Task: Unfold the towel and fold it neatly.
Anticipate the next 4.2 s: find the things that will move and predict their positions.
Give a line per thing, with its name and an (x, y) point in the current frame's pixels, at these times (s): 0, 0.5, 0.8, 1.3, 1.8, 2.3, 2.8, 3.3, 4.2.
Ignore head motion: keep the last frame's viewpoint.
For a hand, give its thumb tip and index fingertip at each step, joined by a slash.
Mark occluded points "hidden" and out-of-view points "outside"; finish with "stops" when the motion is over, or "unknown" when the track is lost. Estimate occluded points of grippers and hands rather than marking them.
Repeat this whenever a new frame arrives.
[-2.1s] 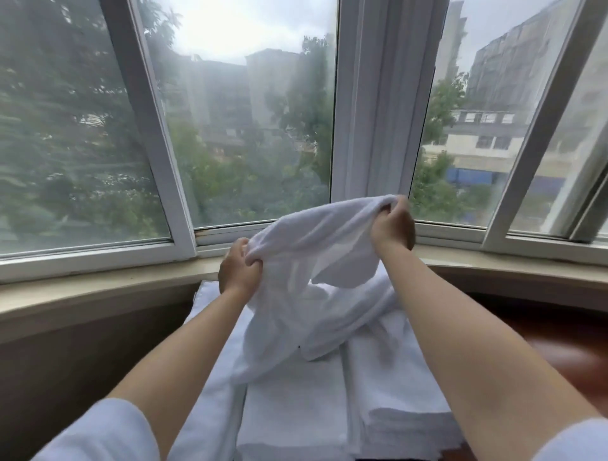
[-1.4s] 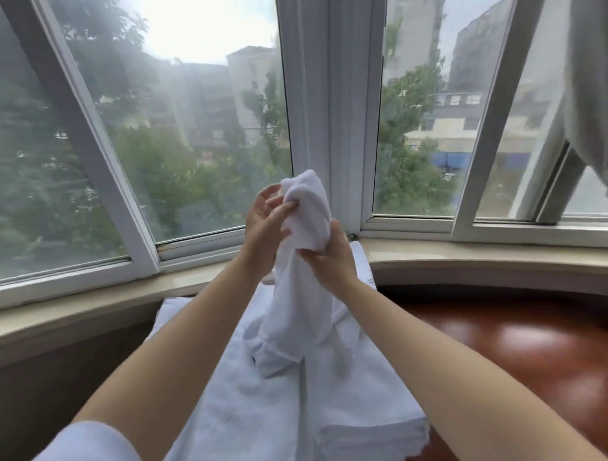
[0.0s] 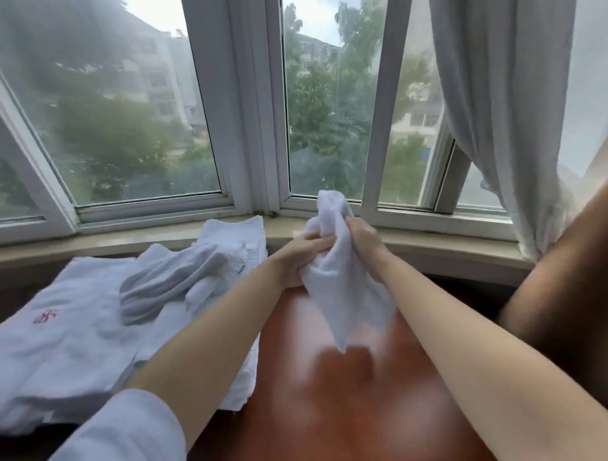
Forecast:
white towel with red flower emblem: (340, 271) (343, 352) (348, 378) (350, 379) (352, 381) (344, 382) (350, 386) (342, 404) (350, 417)
left hand: (345, 242)/(350, 241) (335, 405)/(329, 405) (336, 429)/(328, 426) (317, 453)/(312, 420) (325, 441)/(320, 441) (296, 452)/(293, 432) (283, 459)/(277, 448) (269, 427)/(269, 432) (304, 342)/(303, 344)
right hand: (341, 218)/(332, 226) (372, 381)/(369, 392) (368, 410)/(371, 410) (354, 417)/(362, 430) (350, 429)/(353, 436) (406, 398)/(412, 382) (441, 406)/(443, 399) (344, 357)/(347, 329) (387, 326)/(392, 305)

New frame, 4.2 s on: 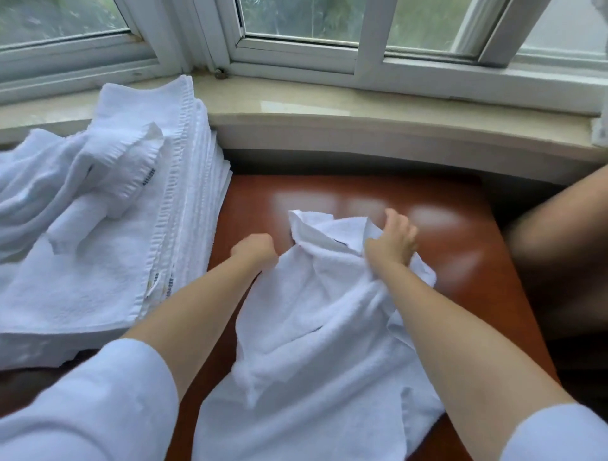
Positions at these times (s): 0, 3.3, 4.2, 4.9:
white towel with red flower emblem: (318, 342) (331, 288) (331, 314) (335, 314)
left hand: (268, 261)/(268, 261) (243, 330)/(234, 323) (232, 321)/(214, 324) (262, 219)/(248, 220)
right hand: (375, 240)/(387, 213) (426, 306)/(436, 305) (448, 324)/(452, 334) (420, 238)/(423, 230)

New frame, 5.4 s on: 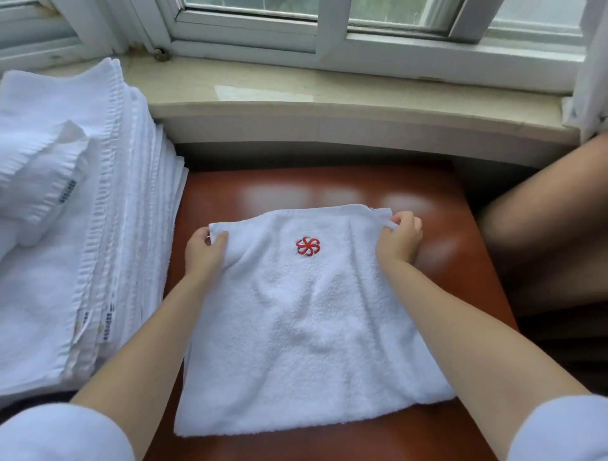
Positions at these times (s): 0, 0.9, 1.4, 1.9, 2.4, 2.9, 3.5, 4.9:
white towel with red flower emblem: (309, 318) (309, 317) (298, 210) (294, 174) (302, 158) (328, 299) (328, 267) (153, 208)
left hand: (222, 232)/(224, 239) (213, 232)/(207, 238) (129, 116)/(121, 135) outside outside/(15, 18) (186, 287)/(190, 284) (213, 216)/(216, 217) outside
right hand: (396, 227)/(392, 223) (382, 205)/(386, 209) (454, 96)/(464, 125) outside outside (500, 247)/(508, 222) (454, 219)/(458, 193) (298, 49)/(332, 59)

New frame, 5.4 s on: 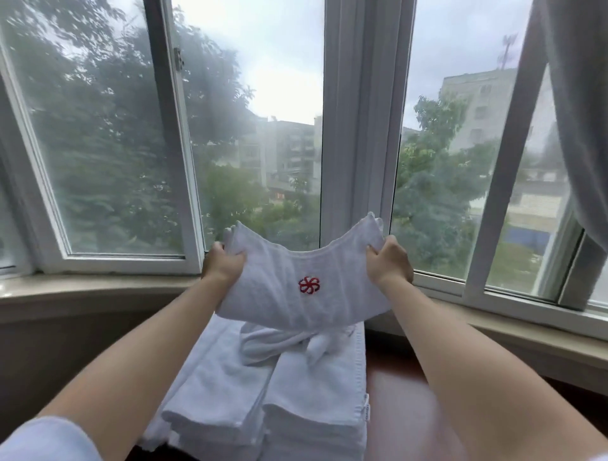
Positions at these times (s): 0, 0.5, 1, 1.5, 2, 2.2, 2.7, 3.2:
white towel with red flower emblem: (307, 288) (188, 314) (168, 337) (172, 357) (170, 359) (173, 360) (172, 359) (166, 355)
left hand: (243, 250)/(230, 251) (138, 302)/(115, 286) (118, 360)/(122, 354) (121, 374)/(122, 378) (110, 384)/(127, 374) (124, 368)/(125, 375) (124, 377)/(122, 381) (114, 386)/(109, 392)
right hand: (371, 245)/(381, 249) (234, 258)/(243, 260) (207, 276)/(212, 277) (211, 297)/(218, 285) (224, 307)/(224, 303) (227, 308)/(231, 302) (212, 315)/(219, 311) (158, 376)/(172, 361)

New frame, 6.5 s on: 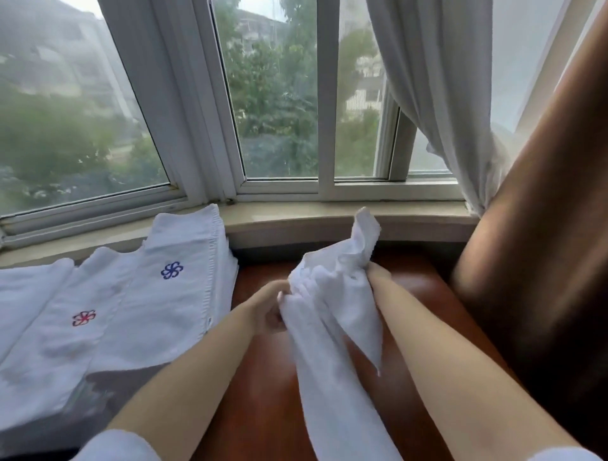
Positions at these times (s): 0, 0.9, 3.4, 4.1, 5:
white towel with blue flower emblem: (328, 309) (325, 360) (332, 291) (321, 302) (333, 359)
left hand: (294, 299)/(299, 302) (322, 381)/(325, 351) (279, 233)/(270, 235) (258, 199)/(257, 194) (292, 407)/(285, 401)
right hand: (363, 264)/(360, 266) (305, 316)/(313, 315) (407, 234)/(398, 228) (427, 200)/(427, 181) (412, 382)/(421, 375)

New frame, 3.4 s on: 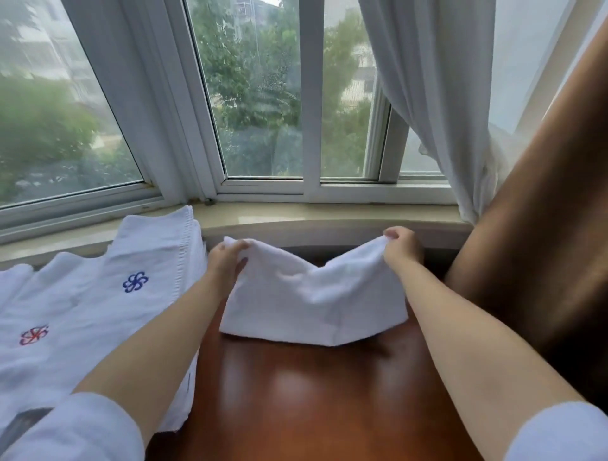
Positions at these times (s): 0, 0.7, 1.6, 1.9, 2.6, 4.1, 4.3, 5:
white towel with blue flower emblem: (315, 299) (303, 321) (317, 380) (313, 384) (313, 336) (314, 333) (317, 312) (316, 296)
left hand: (252, 243)/(242, 246) (227, 206)/(226, 201) (263, 434)/(256, 428) (265, 437)/(260, 454) (255, 363)/(248, 343) (233, 262)/(234, 262) (230, 248)/(216, 245) (219, 186)/(215, 179)
right hand: (395, 244)/(385, 237) (416, 212)/(416, 190) (394, 406)/(405, 396) (387, 388)/(388, 403) (375, 335)/(375, 327) (435, 250)/(428, 255) (438, 229)/(430, 232) (419, 176)/(419, 165)

